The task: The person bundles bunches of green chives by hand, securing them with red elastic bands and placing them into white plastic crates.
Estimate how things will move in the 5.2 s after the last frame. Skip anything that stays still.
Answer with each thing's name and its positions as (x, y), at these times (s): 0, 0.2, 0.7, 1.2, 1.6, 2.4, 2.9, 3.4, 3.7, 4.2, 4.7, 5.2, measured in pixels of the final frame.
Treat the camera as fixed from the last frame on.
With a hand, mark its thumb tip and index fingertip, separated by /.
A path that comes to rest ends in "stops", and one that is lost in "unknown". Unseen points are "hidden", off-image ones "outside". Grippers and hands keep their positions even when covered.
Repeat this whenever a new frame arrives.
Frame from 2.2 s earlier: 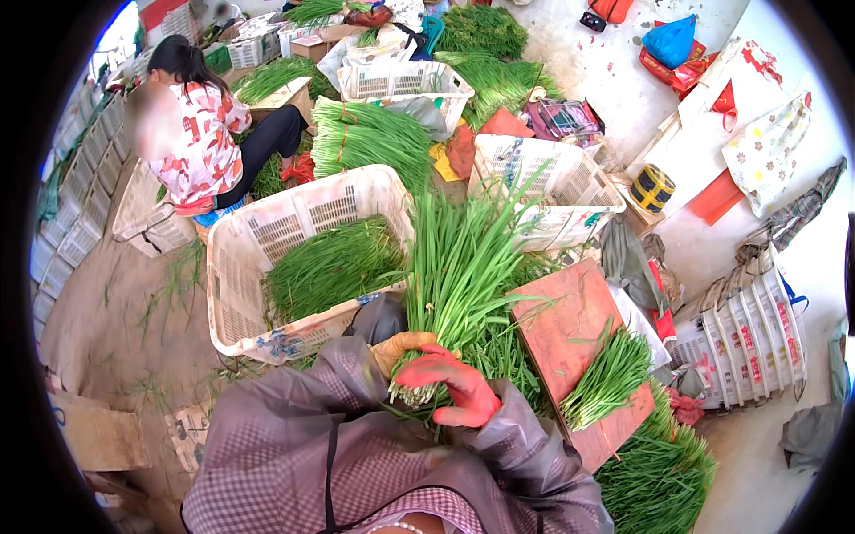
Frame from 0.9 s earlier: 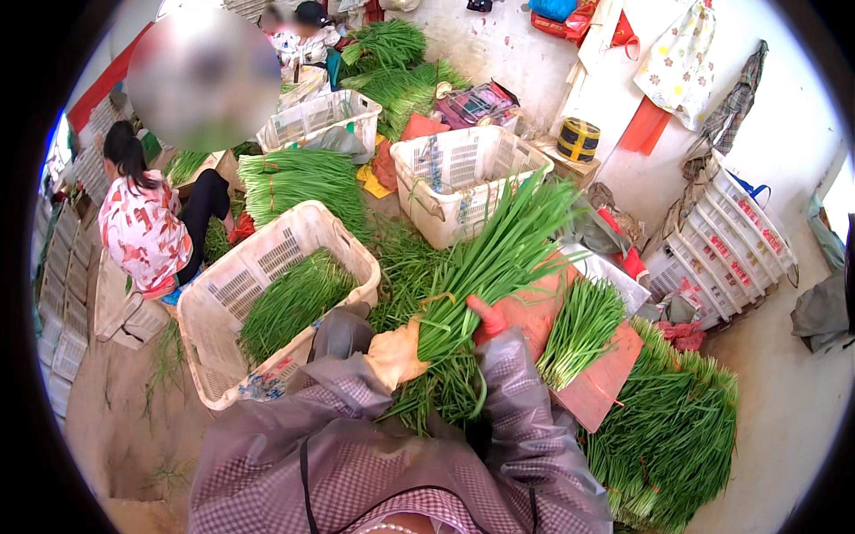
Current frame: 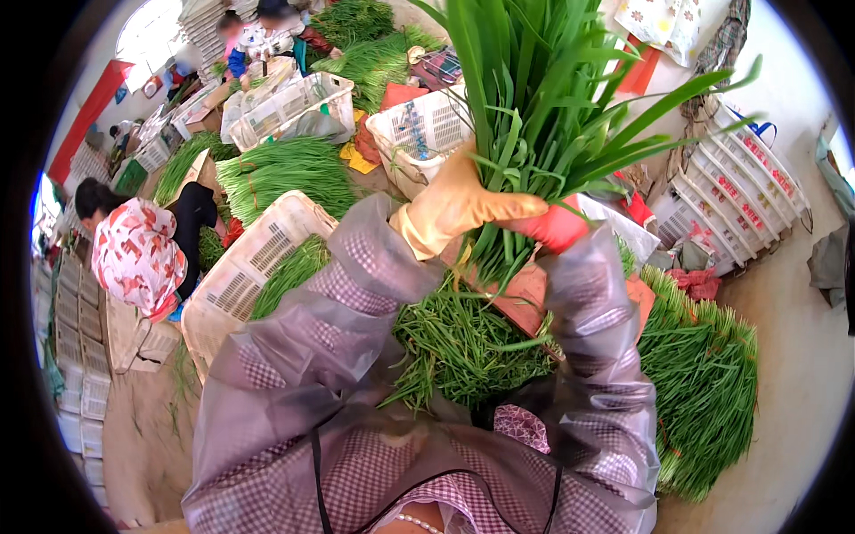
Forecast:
large bunch of green chives: (524, 147) (540, 166) (537, 172) (508, 166) (405, 246) (274, 293) (281, 297) (282, 297) (282, 295) (290, 304) (287, 312) (281, 316)
left hand: (541, 216)/(532, 149) (545, 232)/(557, 169) (555, 193)/(550, 166) (527, 197)/(528, 158) (434, 251)/(440, 216) (226, 265)/(231, 266) (232, 280)/(239, 277) (239, 283)/(244, 282) (238, 287)/(243, 285) (242, 301)/(246, 299) (231, 302)/(232, 296) (225, 295)/(226, 288)
right hand: (503, 235)/(507, 195) (544, 192)/(515, 179) (530, 198)/(535, 167) (510, 195)/(495, 163) (419, 255)/(391, 206) (456, 321)/(456, 327) (403, 307)/(398, 308) (353, 344)/(362, 321) (356, 309)/(350, 314) (469, 322)/(462, 318) (402, 323)/(396, 327) (364, 330)/(361, 316)

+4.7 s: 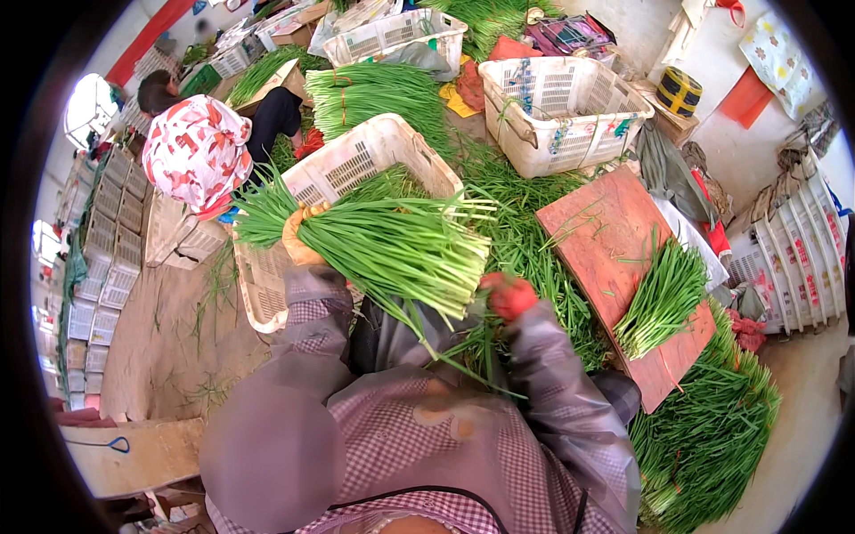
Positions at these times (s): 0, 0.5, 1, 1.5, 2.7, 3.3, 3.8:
large bunch of green chives: (363, 238) (359, 241) (364, 247) (364, 248) (351, 257) (352, 262) (354, 264)
left hand: (301, 214)/(304, 209) (299, 205)/(301, 198) (305, 213)/(307, 196) (306, 217)/(305, 202) (288, 226)/(288, 212) (277, 240)/(280, 222) (274, 239)/(284, 223)
right hand: (490, 280)/(482, 283) (463, 280)/(462, 263) (478, 280)/(479, 265) (579, 291)/(570, 297) (520, 302)/(510, 305) (510, 314)/(514, 290) (529, 314)/(531, 296)

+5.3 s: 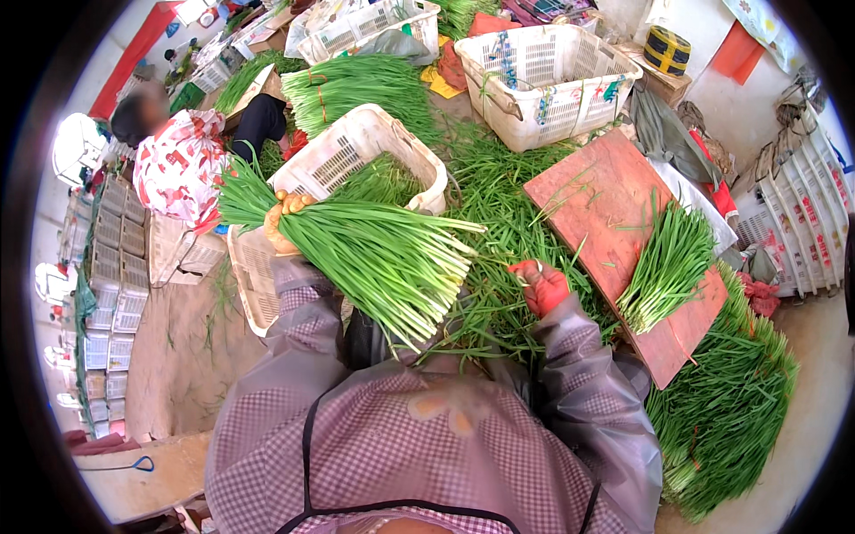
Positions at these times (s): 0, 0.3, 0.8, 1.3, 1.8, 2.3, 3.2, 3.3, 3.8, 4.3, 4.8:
large bunch of green chives: (347, 240) (354, 232) (351, 229) (350, 233) (351, 230) (349, 229) (358, 229) (362, 228) (368, 221) stops
left hand: (277, 211)/(280, 196) (290, 195)/(293, 186) (294, 189)/(295, 180) (295, 195)/(295, 187) (298, 191)/(299, 181) (300, 189)/(301, 180) (298, 204)/(300, 207) (300, 205)/(303, 207) (304, 212)/(310, 213) stops
right hand: (522, 270)/(510, 269) (459, 280)/(452, 258) (448, 252)/(442, 238) (522, 336)/(500, 321) (492, 295)/(474, 268) (464, 258)/(461, 252) (548, 321)/(549, 294) (499, 304)/(512, 253) (549, 309)/(560, 296) (510, 257)/(499, 272) (469, 238)/(460, 240)

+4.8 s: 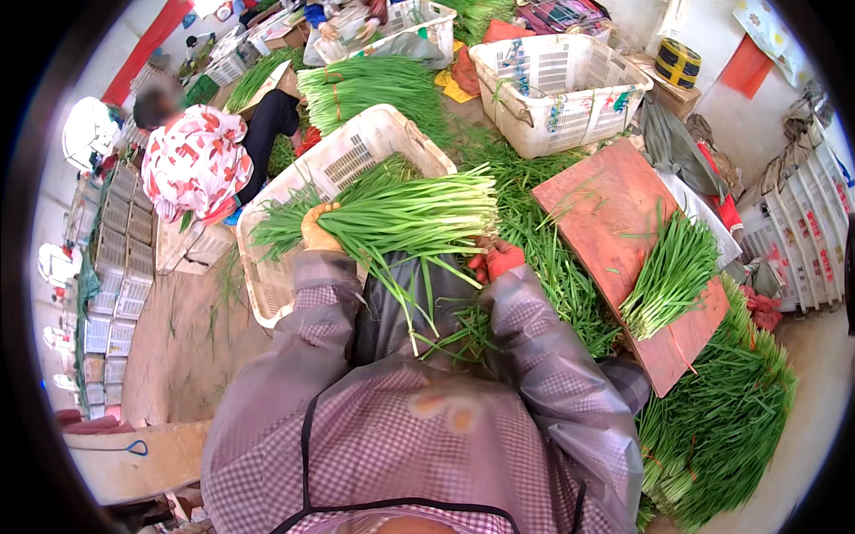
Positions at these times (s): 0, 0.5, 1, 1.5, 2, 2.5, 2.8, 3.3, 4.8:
large bunch of green chives: (379, 218) (394, 222) (379, 218) (379, 219) (373, 230) (361, 235) stops
left hand: (317, 209)/(323, 209) (334, 205)/(339, 203) (323, 205)/(328, 204) (321, 205)/(328, 205) (310, 207)/(312, 203) (295, 210)/(297, 201) stops
right hand: (480, 240)/(471, 241) (516, 247)/(507, 249) (454, 349)/(446, 307) (512, 285)/(519, 264) (478, 290)/(479, 287) (472, 275)/(479, 255) (477, 258)/(472, 255) (460, 272)/(463, 249) (525, 285)/(525, 283)

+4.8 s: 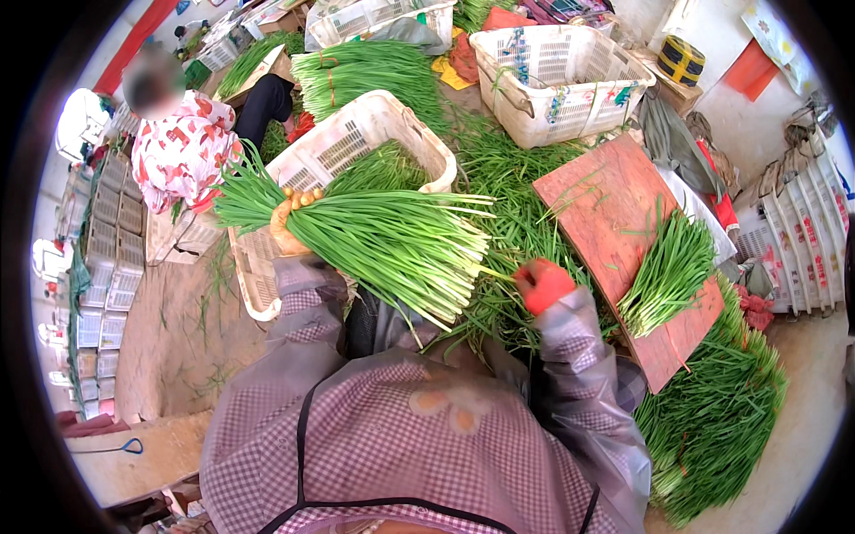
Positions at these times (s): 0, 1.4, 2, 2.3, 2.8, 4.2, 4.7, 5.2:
large bunch of green chives: (353, 231) (348, 229) (343, 229) (344, 235) (334, 247) (328, 257) stops
left hand: (287, 206)/(288, 194) (291, 205)/(290, 188) (293, 204)/(291, 185) (278, 212)/(277, 198) (260, 222)/(260, 209) (251, 240)/(254, 225) unknown
right hand: (522, 280)/(523, 277) (431, 258)/(450, 263) (452, 260)/(463, 262) (557, 321)/(557, 312) (507, 286)/(500, 286) (569, 252)/(560, 241) (445, 317)/(452, 297) (442, 270)/(434, 270)

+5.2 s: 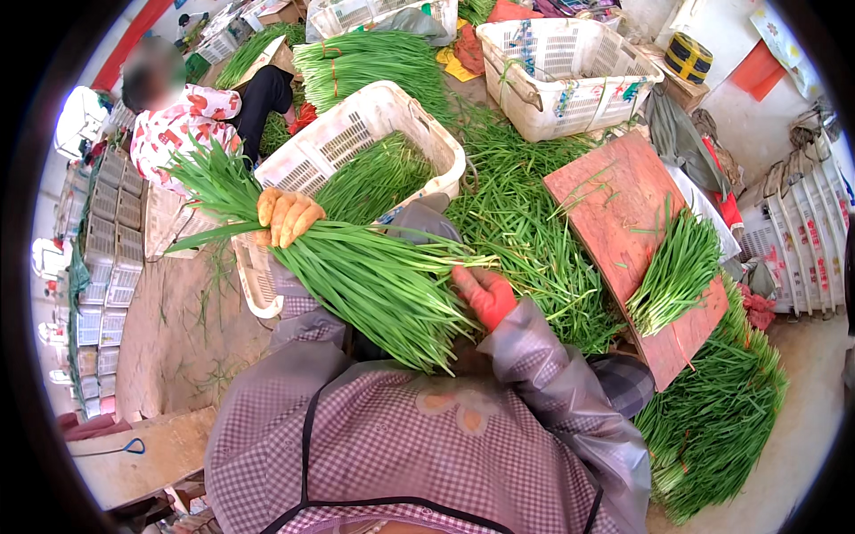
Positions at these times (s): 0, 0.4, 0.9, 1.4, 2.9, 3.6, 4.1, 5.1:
large bunch of green chives: (337, 258) (338, 257) (338, 255) (347, 248) (375, 213) (381, 204) stops
left hand: (258, 240)/(263, 223) (265, 240)/(268, 223) (258, 228)/(259, 212) (275, 221)/(272, 207) (314, 173)/(315, 173) (319, 186)/(321, 187) stops
right hand: (454, 270)/(445, 269) (440, 282)/(432, 276) (494, 303)/(490, 286) (511, 287)/(501, 289) (490, 269)/(481, 266) (514, 252)/(507, 255) (476, 238)/(471, 244) (507, 237)/(491, 241)

